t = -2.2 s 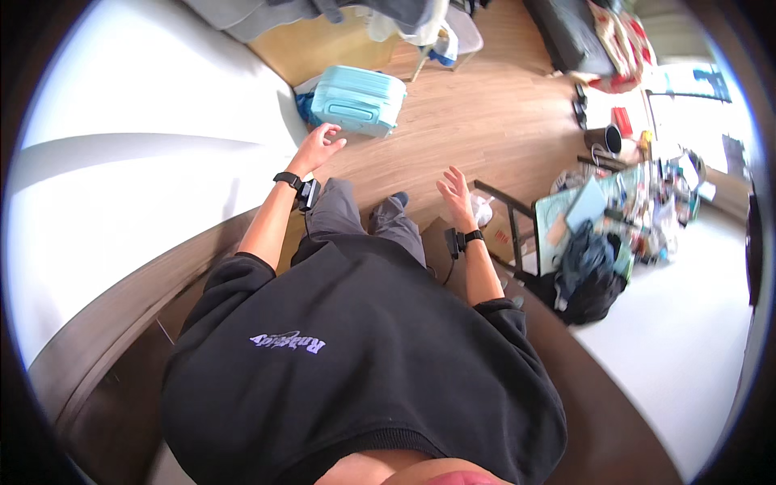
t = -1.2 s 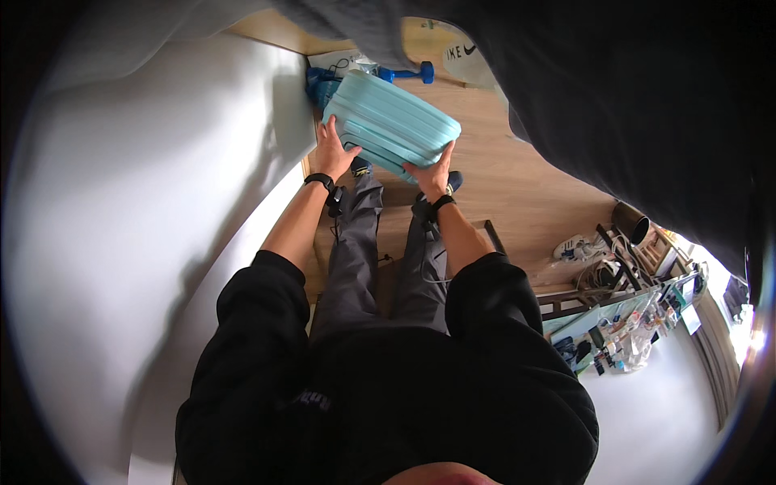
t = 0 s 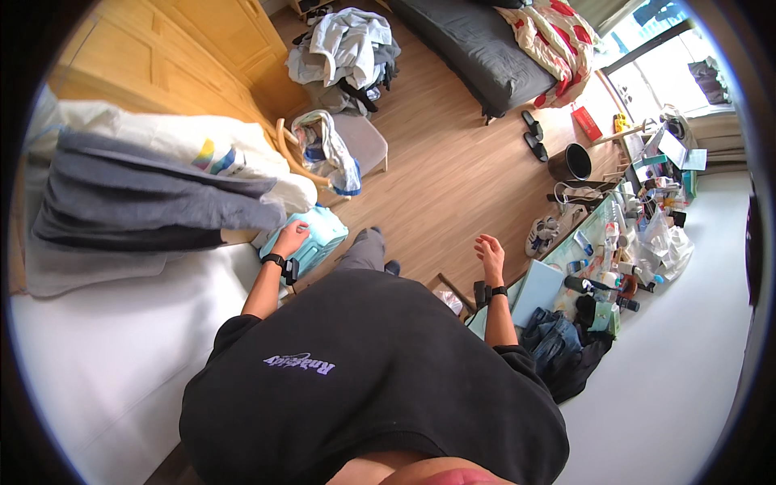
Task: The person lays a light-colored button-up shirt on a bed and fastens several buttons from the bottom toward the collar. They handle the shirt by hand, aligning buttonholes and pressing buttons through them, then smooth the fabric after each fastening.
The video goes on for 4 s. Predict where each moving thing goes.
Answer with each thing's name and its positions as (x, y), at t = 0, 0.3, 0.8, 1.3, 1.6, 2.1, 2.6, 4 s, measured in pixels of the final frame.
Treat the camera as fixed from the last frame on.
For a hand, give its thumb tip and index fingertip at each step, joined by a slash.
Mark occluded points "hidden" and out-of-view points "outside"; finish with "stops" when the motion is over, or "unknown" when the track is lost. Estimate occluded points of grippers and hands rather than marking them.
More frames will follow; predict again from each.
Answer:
light blue striped button-up shirt: (348, 46) (348, 46) (348, 46) (346, 45) (350, 53) (362, 6) outside outside
left hand: (308, 232)/(305, 225) (343, 180)/(341, 176) (356, 94)/(353, 96) (346, 77)/(333, 87) (338, 76)/(326, 84) outside outside outside
right hand: (484, 240)/(480, 236) (492, 198)/(489, 195) (508, 93)/(504, 93) (432, 24)/(426, 26) (404, 16)/(398, 19) (364, 2)/outside outside outside

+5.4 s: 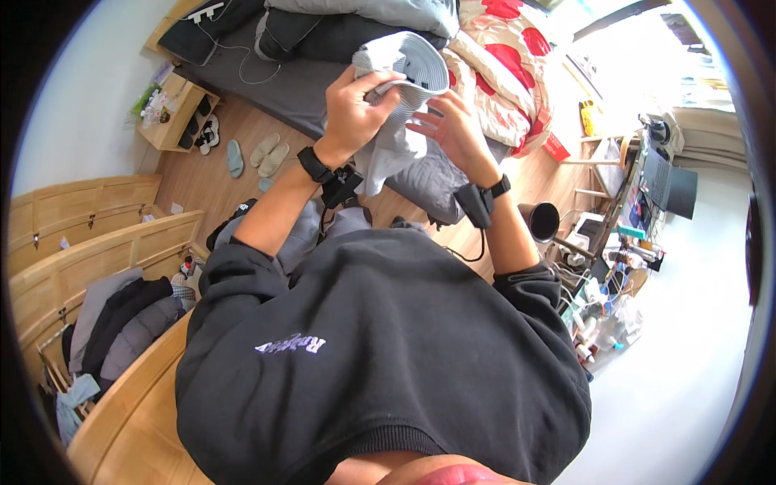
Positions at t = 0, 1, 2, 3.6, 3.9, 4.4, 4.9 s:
light blue striped button-up shirt: (400, 97) (390, 87) (430, 107) (409, 137) (407, 135) (416, 123) (411, 123)
left hand: (394, 89)/(398, 75) (327, 19)/(332, 18) (399, 29)/(398, 21) (363, 159)/(361, 156) (372, 167)/(379, 156) (407, 94)/(407, 85) (386, 107)/(384, 100)
right hand: (439, 91)/(427, 91) (477, 96)/(483, 94) (503, 93)/(506, 89) (404, 185)/(403, 186) (400, 161)/(406, 150) (460, 89)/(474, 93) (430, 103)/(432, 94)

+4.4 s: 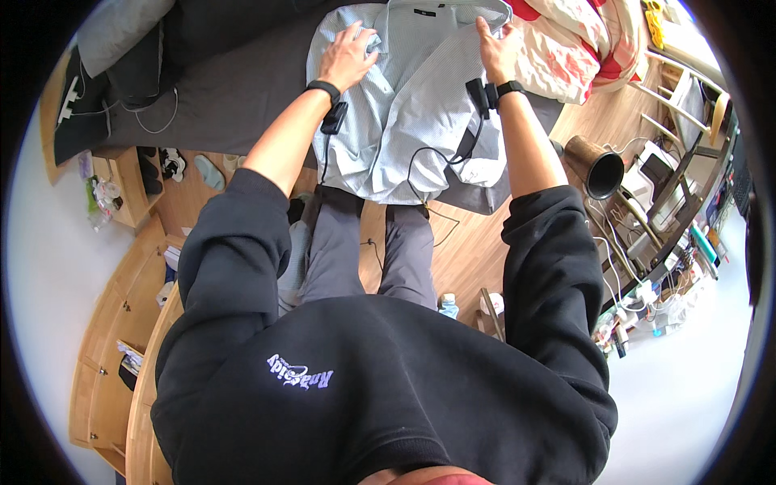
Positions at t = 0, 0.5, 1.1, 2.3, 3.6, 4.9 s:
light blue striped button-up shirt: (406, 103) (399, 101) (388, 104) (396, 105) (399, 122) (400, 122)
left hand: (375, 52)/(369, 34) (349, 77)/(343, 65) (363, 108)/(355, 98) (389, 88)/(391, 81) (387, 117)/(384, 103) (390, 117)/(399, 118)
right hand: (475, 21)/(502, 21) (423, 59)/(422, 40) (382, 53)/(386, 56) (395, 78)/(392, 72) (409, 114)/(398, 99) (405, 142)/(408, 134)

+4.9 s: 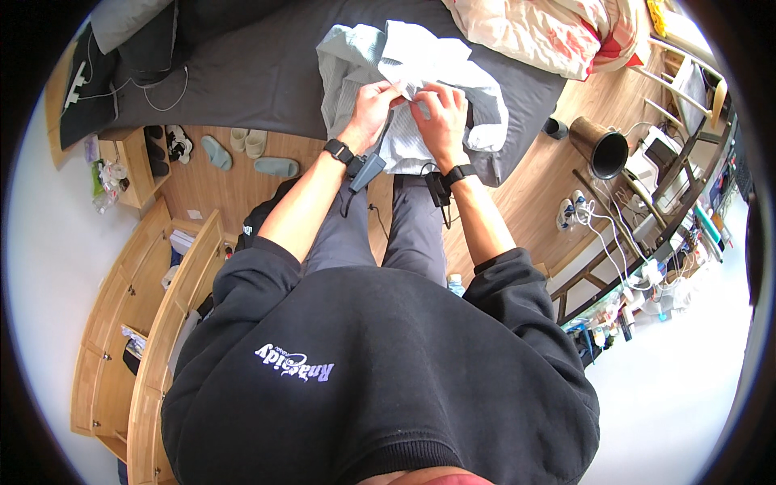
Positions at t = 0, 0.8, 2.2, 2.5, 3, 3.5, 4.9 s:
light blue striped button-up shirt: (410, 87) (413, 96) (416, 95) (426, 104) (469, 146) (439, 56) (445, 71)
left hand: (400, 83)/(408, 84) (411, 103)/(413, 94) (416, 86)/(410, 78) (433, 72)/(424, 65) (511, 100)/(477, 91) (440, 89)/(444, 75) (413, 107)/(424, 104)
right hand: (414, 106)/(417, 98) (418, 102)/(423, 85) (425, 90)/(425, 89) (448, 79)/(443, 73) (525, 121)/(536, 109) (447, 91)/(450, 88) (435, 119)/(432, 108)

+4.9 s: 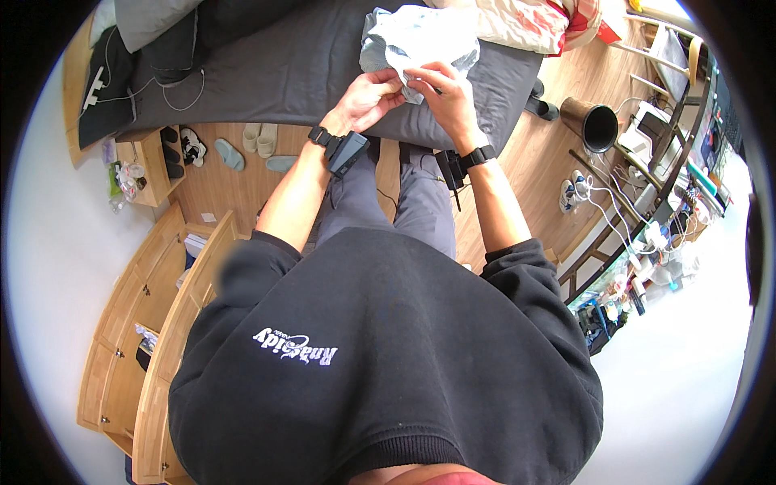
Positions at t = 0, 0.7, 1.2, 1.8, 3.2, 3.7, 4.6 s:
left hand: (398, 78)/(407, 75) (407, 76)/(411, 75) (406, 75)/(407, 71) (403, 75)/(401, 68) (415, 85)/(395, 67) (411, 78)/(397, 72) (406, 81)/(406, 74)
right hand: (415, 83)/(411, 74) (414, 85)/(414, 76) (416, 78)/(413, 74) (410, 79)/(407, 82) (434, 73)/(429, 70) (443, 66)/(440, 66) (435, 85)/(432, 80)

